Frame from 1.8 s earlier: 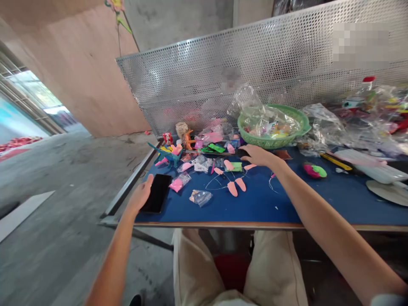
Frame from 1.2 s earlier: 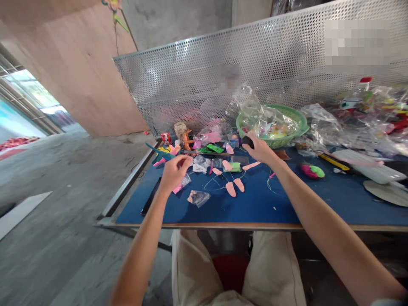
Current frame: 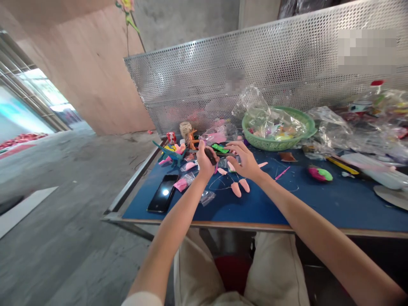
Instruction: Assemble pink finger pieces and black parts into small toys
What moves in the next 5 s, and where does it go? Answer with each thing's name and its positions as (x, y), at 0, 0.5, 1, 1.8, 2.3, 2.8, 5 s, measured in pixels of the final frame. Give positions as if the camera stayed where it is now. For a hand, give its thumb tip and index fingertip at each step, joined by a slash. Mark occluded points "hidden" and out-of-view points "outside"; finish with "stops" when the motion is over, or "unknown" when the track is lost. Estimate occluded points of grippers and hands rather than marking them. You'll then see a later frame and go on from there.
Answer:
black clay lump: (210, 156) (217, 159) (227, 159) (226, 159) (210, 157) (224, 159) hidden
left hand: (197, 140)/(211, 153) (211, 142)/(225, 151) (220, 145)/(233, 148) (223, 147)/(233, 147) (199, 139)/(214, 154) (215, 142)/(228, 143) (234, 153)/(235, 152)
right hand: (227, 157)/(222, 149) (218, 170)/(214, 146) (225, 161)/(220, 148) (223, 171)/(222, 142) (220, 166)/(220, 145) (218, 175)/(215, 145) (226, 165)/(218, 143)

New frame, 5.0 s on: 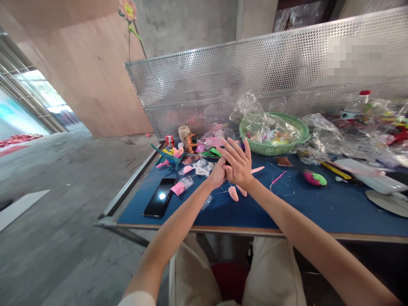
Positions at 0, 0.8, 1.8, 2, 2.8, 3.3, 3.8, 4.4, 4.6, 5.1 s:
black clay lump: hidden (214, 160) (231, 156) (245, 145) (228, 160) (221, 159) (226, 171) (231, 160) (229, 160) (219, 159)
left hand: (231, 157)/(232, 157) (205, 143)/(214, 161) (210, 141)/(227, 154) (210, 141)/(221, 150) (238, 171)/(235, 150) (229, 160)/(229, 154) unknown
right hand: (224, 170)/(215, 147) (224, 164)/(222, 147) (223, 163)/(228, 145) (238, 146)/(238, 140) (237, 148)/(223, 151) (233, 157)/(229, 148) (216, 177)/(209, 160) (227, 164)/(223, 152) (228, 170)/(220, 149) (237, 160)/(232, 142)

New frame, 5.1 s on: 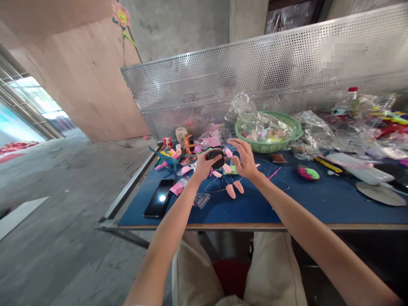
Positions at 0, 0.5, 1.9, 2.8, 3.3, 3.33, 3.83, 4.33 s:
black clay lump: (215, 158) (221, 160) (212, 154) (209, 155) (204, 160) (203, 160) (225, 160) (246, 152)
left hand: (221, 156)/(221, 151) (224, 160)/(226, 151) (218, 153)/(217, 152) (215, 150)/(214, 146) (199, 142)/(203, 158) (200, 142)/(203, 158) (204, 143)/(224, 151) (217, 151)/(221, 152)
right hand: (232, 158)/(227, 141) (217, 172)/(214, 147) (225, 159)/(221, 144) (223, 161)/(220, 144) (222, 161)/(220, 144) (222, 162)/(219, 144) (216, 171)/(215, 149) (257, 136)/(243, 144)

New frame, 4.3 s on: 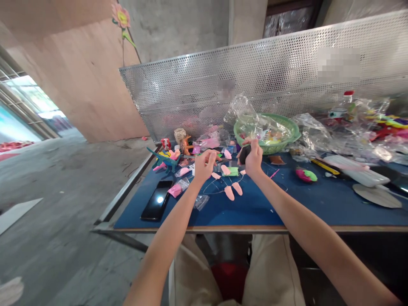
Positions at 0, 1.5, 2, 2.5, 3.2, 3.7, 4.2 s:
black clay lump: (245, 154) hidden (209, 157) (221, 155) (224, 154) (224, 149) (214, 141)
left hand: (216, 152)/(220, 154) (222, 156)/(232, 153) (198, 138)/(222, 145) (210, 138)/(227, 146) (233, 160)/(234, 158) (236, 154)/(234, 154) (223, 139)/(224, 139)
right hand: (256, 137)/(242, 145) (201, 178)/(190, 158) (199, 160)/(198, 156) (215, 162)/(210, 140) (229, 161)/(222, 154) (231, 158)/(223, 151) (262, 132)/(267, 120)

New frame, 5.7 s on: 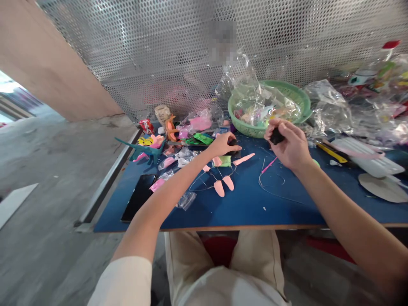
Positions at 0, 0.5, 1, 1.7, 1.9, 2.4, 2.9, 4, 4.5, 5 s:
black clay lump: (232, 142) (228, 141) (228, 144) (228, 149) stops
smaller black clay piece: (277, 135) (273, 146) hidden hidden hidden (184, 159) (187, 155) (183, 152) (194, 153) (195, 155)
wire frame with pink finger pieces: (219, 175) (219, 175) (219, 175) (218, 175) (218, 174) (221, 172) (219, 173) (225, 152) stops
left hand: (242, 149)/(236, 141) (238, 140)/(233, 138) (213, 128)/(227, 142) (169, 143)/(184, 166) (175, 143)/(181, 167) (184, 150)/(190, 156) (188, 144)/(191, 143) (175, 145)/(187, 154) (189, 149)/(200, 149) (200, 153)/(199, 139)
right hand: (276, 126)/(267, 124) (272, 126)/(267, 118) (204, 167)/(200, 126) (223, 177)/(219, 170) (227, 176)/(220, 168) (232, 175)/(229, 161) (232, 179)/(235, 167) (238, 163)/(239, 150) stops

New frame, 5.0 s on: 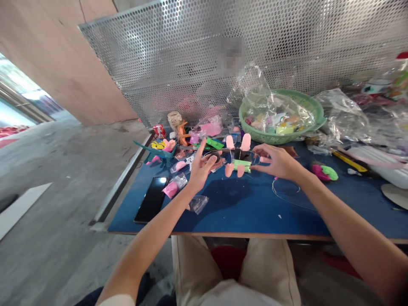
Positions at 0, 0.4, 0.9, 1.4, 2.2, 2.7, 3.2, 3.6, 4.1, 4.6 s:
smaller black clay piece: (210, 158) (211, 158) (213, 151) (212, 155) (210, 157) (213, 159) (211, 162) (211, 163) (209, 157) (212, 159)
left hand: (216, 156)/(213, 143) (220, 159)/(214, 149) (212, 156)/(217, 153) (221, 164)/(219, 158) (220, 160)/(217, 159) (210, 155)/(218, 155) (212, 155)/(217, 157) (211, 154)/(215, 155) (212, 157)/(212, 144) (222, 167)/(216, 150)

